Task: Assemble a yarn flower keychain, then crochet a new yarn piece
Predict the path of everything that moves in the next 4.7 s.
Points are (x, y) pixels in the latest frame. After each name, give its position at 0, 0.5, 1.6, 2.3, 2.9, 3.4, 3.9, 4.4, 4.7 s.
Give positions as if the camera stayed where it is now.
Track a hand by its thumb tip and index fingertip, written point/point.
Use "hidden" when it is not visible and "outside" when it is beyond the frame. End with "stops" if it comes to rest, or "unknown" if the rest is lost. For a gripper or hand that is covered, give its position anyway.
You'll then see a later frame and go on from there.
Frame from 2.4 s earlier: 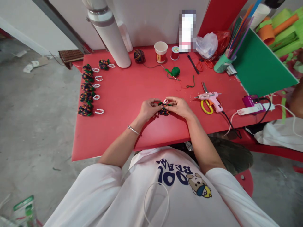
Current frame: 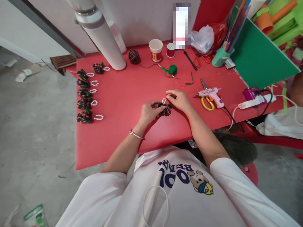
multicolor yarn flower with green leaves and pearl loop: (165, 109) (165, 108) (165, 111) (163, 108) (164, 101) (166, 105) (163, 106) (161, 106) (159, 107)
left hand: (165, 107)/(162, 104) (166, 109)/(162, 104) (166, 109)/(161, 105) (164, 108)/(161, 101) (159, 106)/(160, 99) (161, 116)/(164, 113) (158, 115)/(163, 110) (155, 111)/(159, 105) (155, 107)/(159, 101)
right hand: (168, 96)/(165, 93) (169, 95)/(166, 92) (167, 101)/(166, 105) (165, 97)/(161, 96) (170, 116)/(164, 118) (176, 102)/(171, 95) (167, 108)/(166, 102) (165, 105)/(163, 103) (167, 106)/(165, 104)

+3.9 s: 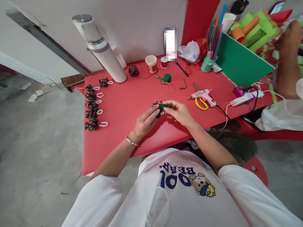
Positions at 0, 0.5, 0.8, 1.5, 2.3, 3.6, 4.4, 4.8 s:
pink hot glue gun: (204, 95) (204, 95) (204, 95) (204, 95) (204, 95) (173, 109) stops
left hand: (156, 117)/(160, 112) (153, 114)/(157, 108) (153, 110)/(157, 105) (155, 113)/(158, 111) (160, 113)/(159, 109) (156, 107)/(159, 108) (155, 109)/(159, 108) (155, 111)/(159, 106)
right hand: (162, 109)/(162, 105) (162, 109)/(161, 107) (164, 109)/(162, 108) (160, 109)/(158, 109) (216, 99)/(217, 95) (173, 115)/(178, 112) (171, 117)/(175, 114) (172, 116)/(175, 111)

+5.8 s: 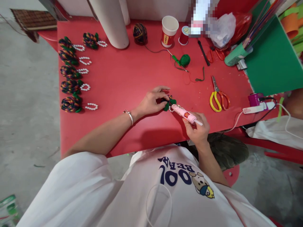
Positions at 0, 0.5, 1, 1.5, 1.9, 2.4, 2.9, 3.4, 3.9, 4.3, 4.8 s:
pink hot glue gun: (186, 114) (191, 100) (192, 96) stops
right hand: (185, 119)/(186, 115) (180, 104)/(182, 108) (193, 105)/(195, 95) (171, 107)/(171, 108) (171, 107)/(171, 109) (170, 108)/(170, 110) (170, 109)/(170, 110) (171, 109)/(168, 104) (171, 110)/(168, 106) (172, 111)/(169, 107) (182, 106)/(181, 101)

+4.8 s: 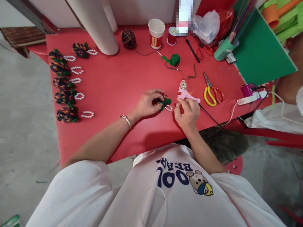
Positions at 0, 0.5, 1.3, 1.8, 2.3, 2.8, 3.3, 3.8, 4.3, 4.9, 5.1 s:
pink hot glue gun: (185, 93) (183, 93) (184, 113) (181, 111) (181, 112) (181, 113) (180, 112) (178, 114) (177, 116) (177, 119) (176, 119)
left hand: (160, 104)/(163, 102) (158, 109)/(169, 93) (161, 99)/(162, 97) (161, 100)/(164, 98) (161, 100)/(165, 98) (161, 100)/(164, 98) (160, 100)/(164, 98) (160, 103)/(167, 98) stops
right hand: (177, 104)/(176, 100) (189, 102)/(186, 89) (181, 118)/(182, 113) (178, 116)/(180, 111) (178, 116)/(180, 111) (178, 117)/(181, 112) (177, 116)/(180, 111) (175, 117)/(178, 112) (179, 119)/(177, 111) (182, 121)/(177, 113) (181, 122)/(175, 113)

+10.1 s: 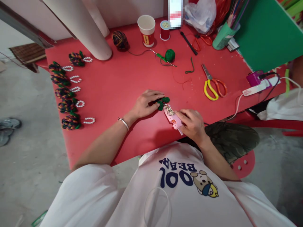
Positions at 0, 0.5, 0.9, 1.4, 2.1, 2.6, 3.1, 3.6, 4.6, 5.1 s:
pink hot glue gun: (174, 117) (173, 118) (173, 118) (177, 122) (174, 118) (177, 119) (185, 112) (190, 110) (188, 103) (188, 103)
left hand: (160, 104)/(166, 98) (161, 103)/(166, 97) (161, 101)/(166, 97) (161, 101)/(166, 98) (161, 101)/(166, 97) (155, 96)/(161, 94) (155, 93)/(157, 91) (160, 107)/(159, 92) (158, 108)/(161, 91) (161, 106)/(164, 94)
right hand: (181, 120)/(173, 112) (181, 119)/(173, 112) (181, 119)/(173, 112) (183, 122)/(177, 115) (181, 120)/(175, 112) (181, 120)/(177, 112) (182, 116)/(184, 107) (188, 116)/(191, 108) (186, 109)/(188, 105) (186, 109)/(188, 104)

